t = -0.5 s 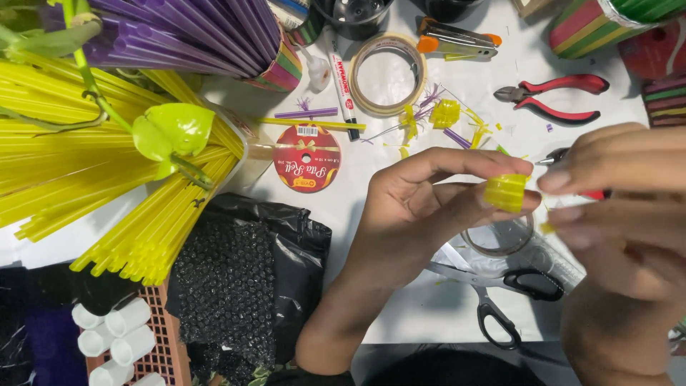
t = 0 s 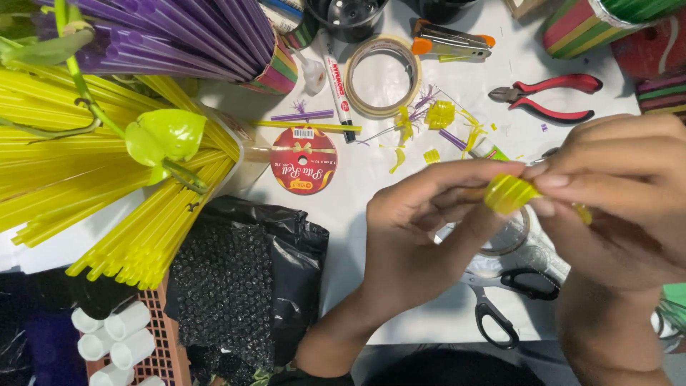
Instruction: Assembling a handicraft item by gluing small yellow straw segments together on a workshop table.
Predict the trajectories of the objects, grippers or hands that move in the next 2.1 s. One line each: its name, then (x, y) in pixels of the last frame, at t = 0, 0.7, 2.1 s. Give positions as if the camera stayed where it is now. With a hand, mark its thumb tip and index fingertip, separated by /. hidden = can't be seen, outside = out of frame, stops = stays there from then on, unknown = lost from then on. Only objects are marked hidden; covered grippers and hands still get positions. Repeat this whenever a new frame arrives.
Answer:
curled yellow straw petal piece: (510, 194) (489, 153) (511, 178)
thin yellow straw strip: (581, 212) (523, 186) (584, 201)
left hand: (510, 207)/(513, 172) (477, 190)/(491, 168) (514, 214)/(509, 196)
right hand: (520, 186)/(526, 183) (523, 189)/(533, 171) (554, 192)/(543, 204)

